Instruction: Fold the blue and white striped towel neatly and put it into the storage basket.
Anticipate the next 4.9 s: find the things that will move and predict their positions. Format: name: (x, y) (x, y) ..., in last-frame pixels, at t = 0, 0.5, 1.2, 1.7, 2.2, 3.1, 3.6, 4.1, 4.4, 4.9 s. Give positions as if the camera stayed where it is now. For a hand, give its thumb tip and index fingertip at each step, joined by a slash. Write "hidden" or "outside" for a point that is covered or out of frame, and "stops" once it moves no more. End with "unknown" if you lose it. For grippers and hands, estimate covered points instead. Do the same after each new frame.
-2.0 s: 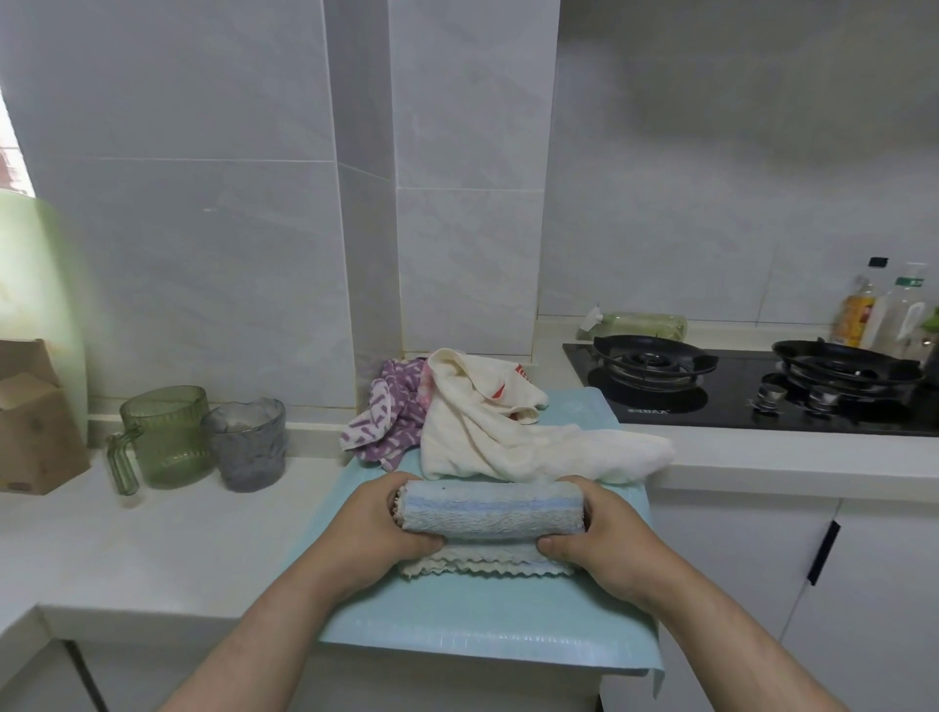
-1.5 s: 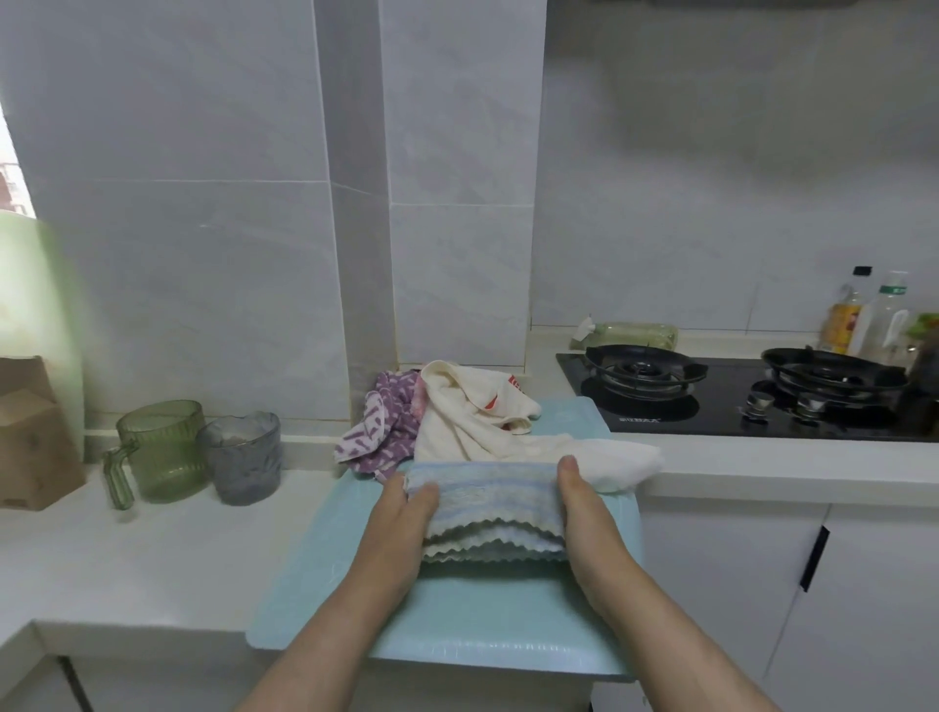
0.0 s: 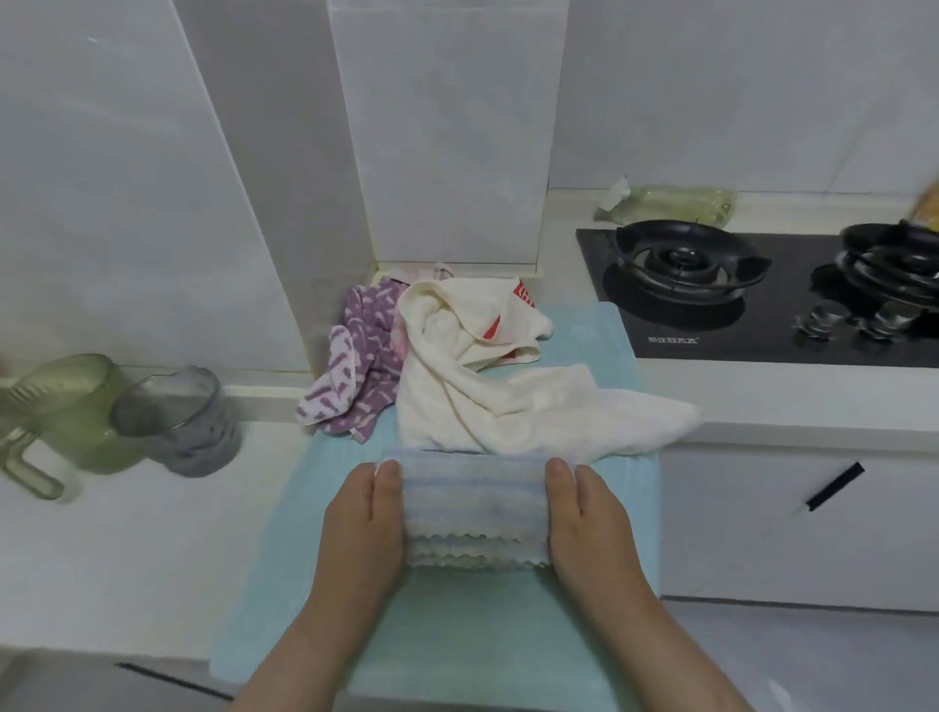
blue and white striped towel: (475, 506) (513, 358) outside outside outside outside outside outside outside outside
left hand: (383, 462)/(391, 498) (398, 285)/(400, 343) outside outside outside outside outside outside outside outside
right hand: (558, 458)/(557, 507) (630, 300)/(617, 373) outside outside outside outside outside outside outside outside

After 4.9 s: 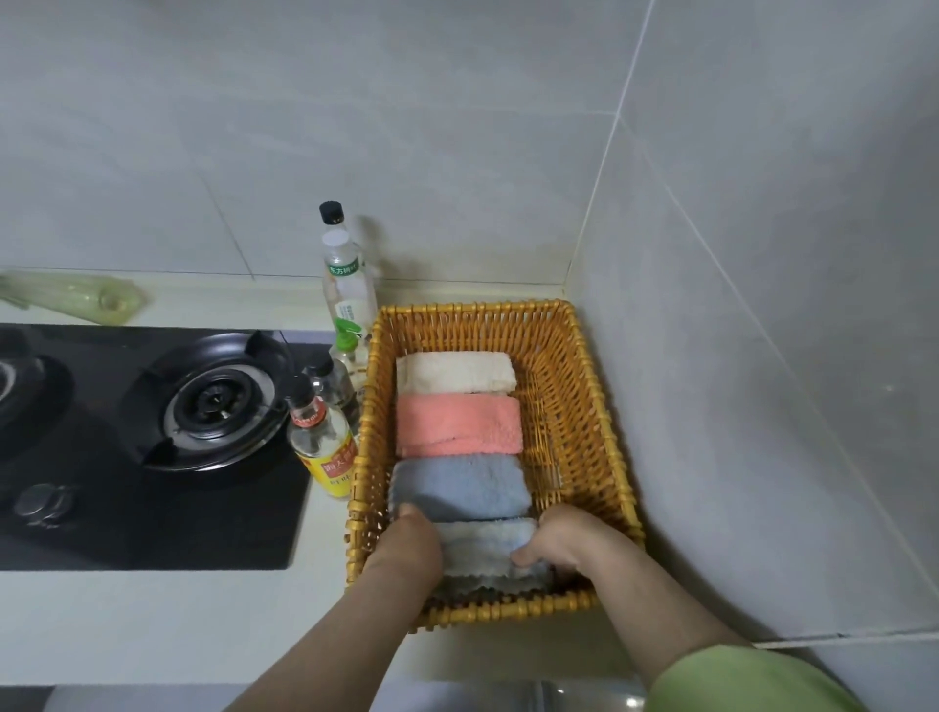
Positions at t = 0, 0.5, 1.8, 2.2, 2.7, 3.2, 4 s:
blue and white striped towel: (481, 555) (479, 547) (470, 547) (462, 554) (461, 557) (464, 557) hidden
left hand: (420, 543)/(407, 532) (506, 556)/(506, 557) (491, 572)/(472, 574) (468, 575)/(433, 593) (457, 597)/(434, 590) (446, 526)/(435, 543) outside
right hand: (508, 560)/(541, 535) (506, 558)/(535, 543) (508, 575)/(480, 480) (481, 550)/(481, 451) (481, 571)/(480, 461) (482, 563)/(490, 448) (231, 578)/(227, 474)

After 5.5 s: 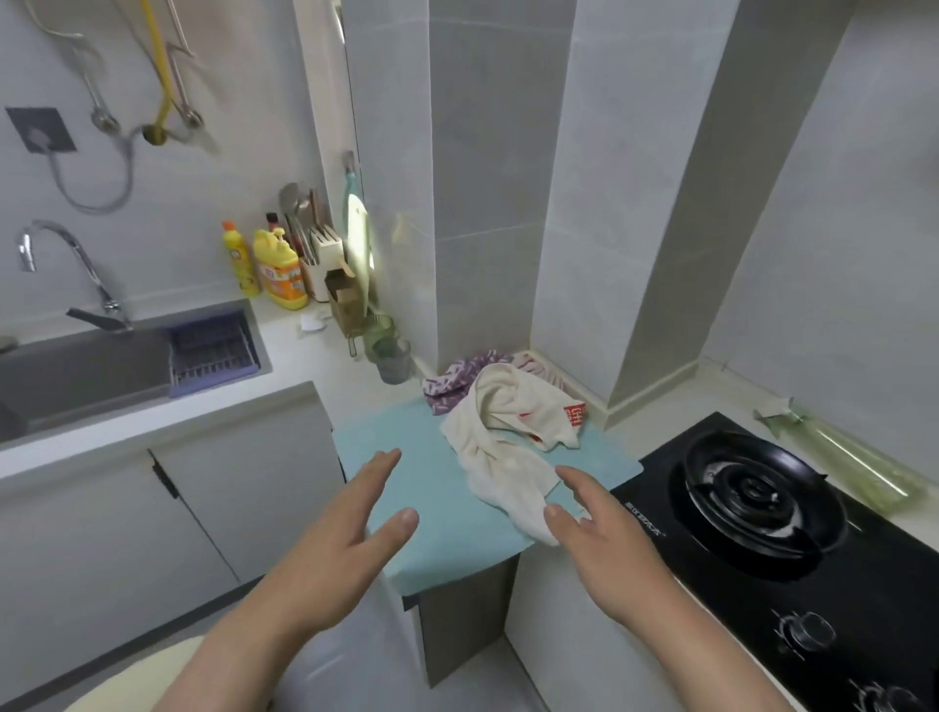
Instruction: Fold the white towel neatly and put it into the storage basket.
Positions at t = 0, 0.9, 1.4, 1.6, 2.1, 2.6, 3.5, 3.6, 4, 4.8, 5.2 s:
white towel with red band: (502, 448) (502, 448) (502, 448) (502, 448) (502, 444) (485, 439) (456, 417) (449, 411) (390, 402) (368, 425) (413, 442)
left hand: (417, 507)/(405, 447) (456, 332)/(468, 326) (457, 351)/(468, 349) (466, 371)/(478, 363) (466, 395)/(485, 402) (475, 385)/(476, 384) (435, 322)/(428, 335) (428, 304)/(428, 319) (386, 259)/(396, 267) (352, 286)/(375, 303) (414, 331)/(419, 334)
right hand: (551, 500)/(554, 458) (526, 390)/(536, 385) (510, 409)/(514, 400) (517, 427)/(518, 412) (536, 456)/(540, 448) (514, 444)/(505, 457) (520, 378)/(518, 380) (515, 376)/(513, 374) (413, 366)/(444, 370) (385, 344)/(395, 354) (436, 378)/(427, 385)

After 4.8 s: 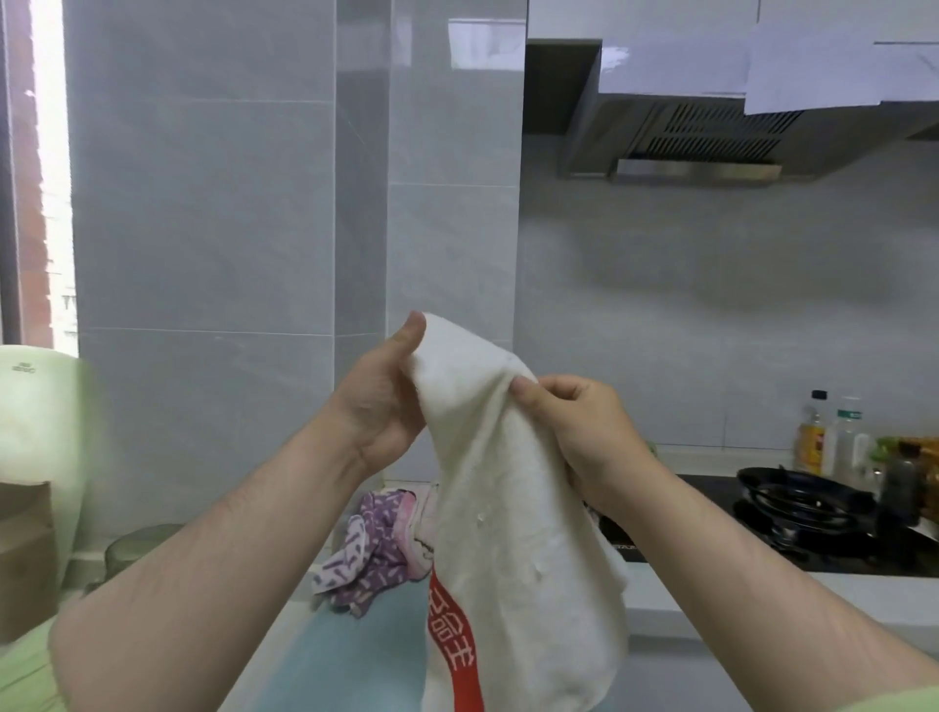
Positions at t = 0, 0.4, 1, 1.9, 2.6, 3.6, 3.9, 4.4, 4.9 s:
white towel with red band: (514, 536) (494, 580) (475, 654) (496, 666) (470, 665) (484, 677) (510, 647) (479, 681) (475, 677)
left hand: (429, 320)/(465, 339) (408, 425)/(423, 422) (356, 597)/(361, 605) (478, 648)/(474, 632) (392, 637)/(401, 626) (414, 630)/(448, 607) (335, 526)/(338, 496) (378, 645)/(363, 647) (402, 604)/(361, 623)
right hand: (508, 383)/(505, 403) (503, 447)/(497, 464) (565, 573)/(558, 589) (518, 597)/(518, 605) (555, 608)/(560, 625) (568, 577)/(561, 567) (612, 517)/(608, 503) (497, 646)/(470, 631) (492, 633)/(473, 636)

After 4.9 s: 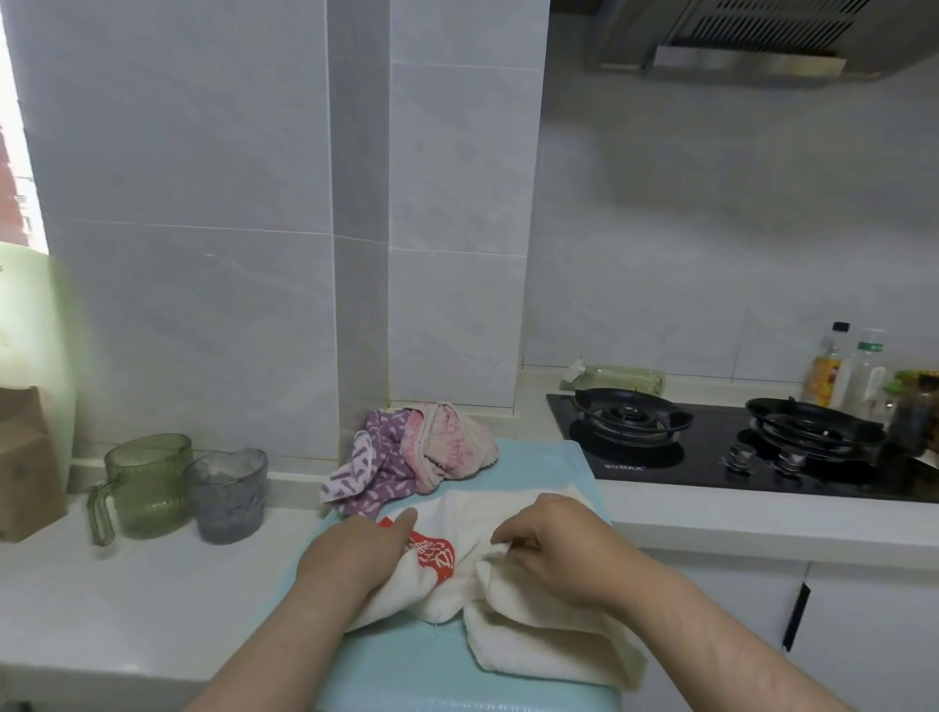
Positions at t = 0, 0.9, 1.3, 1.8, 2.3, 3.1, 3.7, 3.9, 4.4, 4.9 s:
white towel with red band: (484, 580) (474, 595) (454, 596) (453, 598) (458, 596) (477, 554) (440, 461) (439, 453) (420, 431) (446, 404)
left hand: (412, 513)/(371, 530) (443, 529)/(448, 518) (447, 527)/(471, 517) (447, 529)/(471, 515) (448, 504)/(468, 520) (444, 441)/(450, 432) (379, 262)/(389, 261) (358, 264)/(366, 262) (331, 244)/(341, 242) (324, 237)/(334, 235)
right hand: (505, 540)/(485, 543) (470, 498)/(468, 518) (454, 502)/(459, 520) (459, 503)/(461, 512) (460, 499)/(468, 502) (473, 460)/(481, 474) (524, 428)/(545, 416) (552, 424)/(574, 416) (614, 409)/(627, 424) (633, 292)/(631, 301)

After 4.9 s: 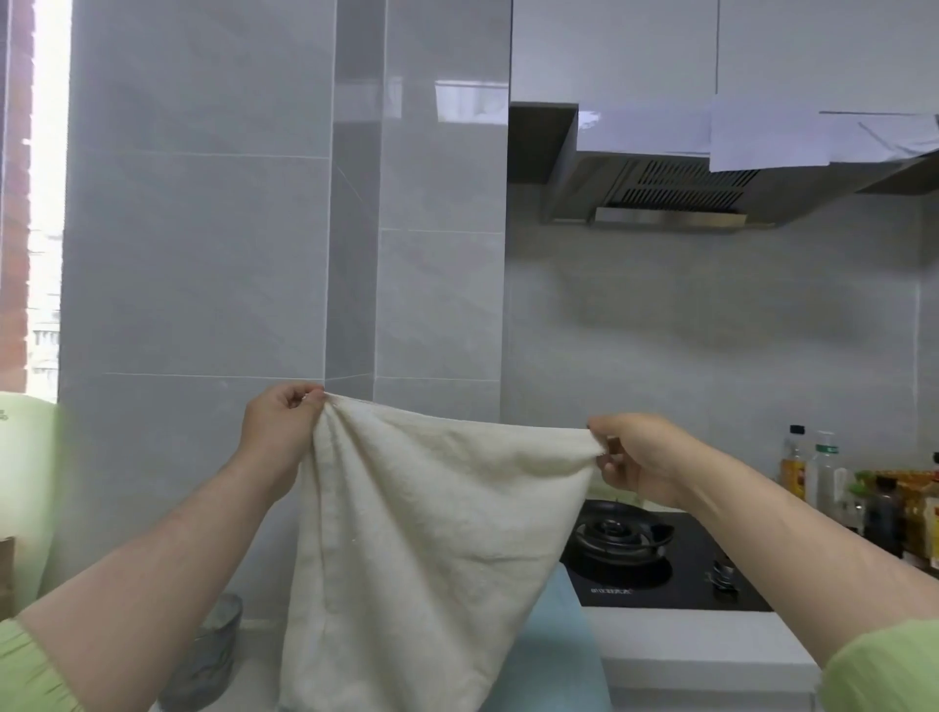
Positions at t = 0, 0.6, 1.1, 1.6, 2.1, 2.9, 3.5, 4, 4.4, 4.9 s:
white towel with red band: (425, 543) (468, 523) (469, 535) (469, 500) (462, 611) (446, 696) outside outside outside outside
left hand: (318, 390)/(327, 389) (347, 381)/(356, 381) (343, 386)/(353, 390) (317, 370)/(329, 381) (305, 430)/(319, 441) (333, 608)/(340, 601) outside outside (441, 710)/outside outside
right hand: (588, 431)/(586, 440) (634, 415)/(641, 408) (647, 402)/(645, 394) (628, 358)/(616, 369) (625, 419)/(625, 440) (558, 579)/(558, 593) (581, 697)/(574, 706) outside outside outside

